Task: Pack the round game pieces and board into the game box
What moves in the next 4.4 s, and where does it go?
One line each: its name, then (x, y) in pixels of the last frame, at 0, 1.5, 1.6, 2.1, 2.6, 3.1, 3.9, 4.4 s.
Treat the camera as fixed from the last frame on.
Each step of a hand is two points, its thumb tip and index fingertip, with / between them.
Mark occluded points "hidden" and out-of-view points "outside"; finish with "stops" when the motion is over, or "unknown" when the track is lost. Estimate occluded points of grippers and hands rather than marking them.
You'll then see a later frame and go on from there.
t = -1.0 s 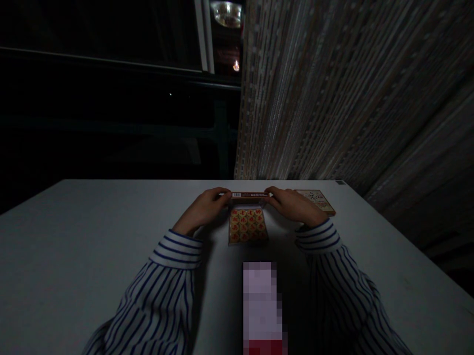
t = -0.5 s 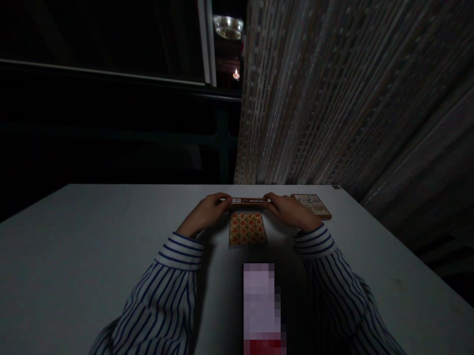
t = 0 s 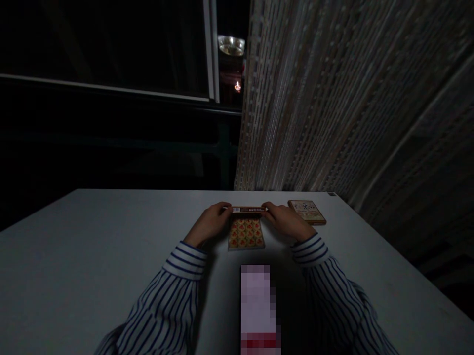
left hand: (233, 208)/(235, 208) (232, 224)/(231, 219) (231, 224)/(231, 219) (230, 226)/(231, 221) (229, 228)/(231, 223) unknown
right hand: (263, 213)/(263, 210) (265, 224)/(264, 217) (265, 225)/(264, 217) (266, 228)/(264, 220) (266, 232)/(264, 222) (267, 233)/(265, 221) (267, 236)/(263, 227) (266, 238)/(262, 231)

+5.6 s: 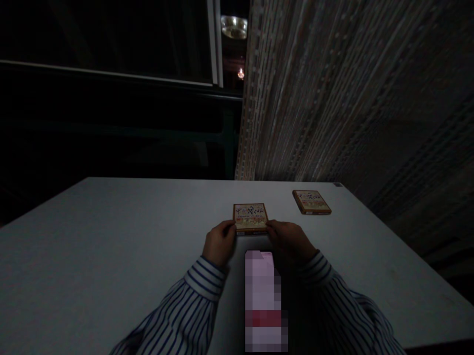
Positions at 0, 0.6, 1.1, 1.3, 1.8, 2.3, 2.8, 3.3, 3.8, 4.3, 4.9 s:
left hand: (235, 226)/(237, 222) (236, 228)/(237, 223) (241, 229)/(241, 220) (241, 230)/(241, 221) (241, 232)/(240, 221) (241, 232)/(240, 222) (244, 222)/(245, 220) (247, 220)/(245, 209) stops
right hand: (269, 228)/(267, 226) (269, 230)/(268, 229) (268, 229)/(264, 223) (267, 231)/(263, 225) (267, 231)/(264, 225) (266, 230)/(263, 223) (263, 230)/(260, 221) (260, 224)/(257, 216) (255, 218)/(254, 206) (258, 248)/(254, 224) (252, 217)/(249, 206)

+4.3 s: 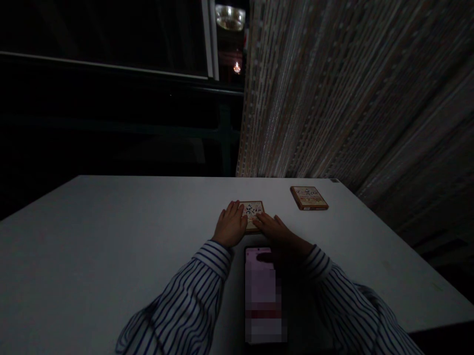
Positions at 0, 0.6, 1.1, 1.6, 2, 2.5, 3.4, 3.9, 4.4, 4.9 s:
left hand: (246, 216)/(244, 206) (245, 217)/(244, 206) (246, 213)/(242, 202) (242, 214)/(237, 205) (239, 217)/(235, 209) (234, 213)/(235, 209) (238, 211)/(235, 207) (242, 215)/(235, 207) (240, 215)/(236, 207) (244, 215)/(242, 206)
right hand: (257, 244)/(252, 220) (250, 213)/(247, 202) (252, 213)/(251, 201) (257, 215)/(258, 203) (261, 217)/(261, 207) (262, 217)/(261, 214) (263, 217)/(262, 214) (263, 217)/(262, 215) (265, 213)/(264, 208) (266, 205)/(263, 207)

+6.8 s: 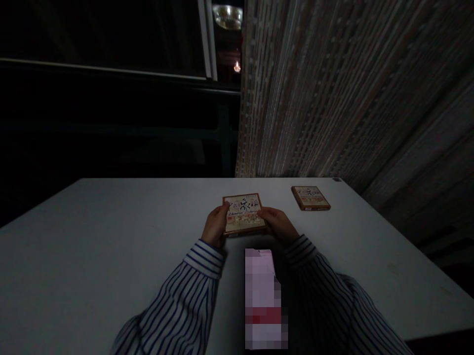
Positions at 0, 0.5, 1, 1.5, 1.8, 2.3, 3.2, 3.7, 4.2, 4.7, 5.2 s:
square cardboard game box: (244, 214) (247, 212) (251, 212) (268, 210) (278, 211) (296, 210) (322, 217) (329, 222) stops
left hand: (229, 203)/(236, 205) (233, 210)/(237, 208) (237, 210)/(241, 208) (253, 209)/(257, 207) (264, 210)/(268, 207) (285, 206)/(279, 206) (306, 214)/(306, 214) (314, 220)/(314, 221) (317, 224)/(314, 227) (318, 224)/(314, 228) (316, 222)/(310, 222)
right hand: (257, 213)/(253, 211) (260, 212)/(258, 209) (266, 207)/(263, 209) (284, 207)/(282, 208) (294, 207)/(294, 205) (312, 207)/(312, 204) (338, 215)/(339, 213) (346, 220)/(344, 219) (345, 223)/(343, 223) stops

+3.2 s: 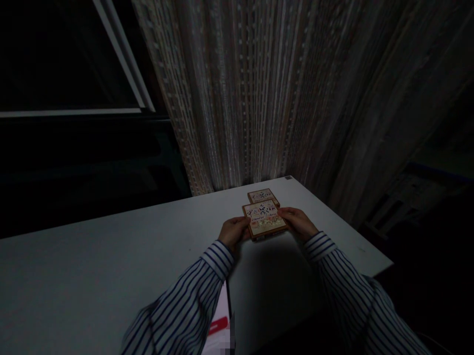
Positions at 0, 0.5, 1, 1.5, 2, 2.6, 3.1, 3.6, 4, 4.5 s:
square cardboard game box: (264, 219) (273, 222) (276, 224) (277, 223) stops
left hand: (251, 220)/(251, 220) (261, 223)/(261, 223) (265, 225)/(264, 228) (268, 224)/(265, 229) (266, 224)/(262, 225) (277, 235)/(269, 223) (278, 240)/(270, 222) (277, 240)/(267, 221) stops
right hand: (277, 213)/(278, 212) (285, 216)/(285, 215) (287, 218)/(287, 218) (287, 218)/(288, 219) (288, 218)/(288, 219) (288, 218)/(288, 220) (288, 236)/(284, 218) (288, 238)/(283, 217) stops

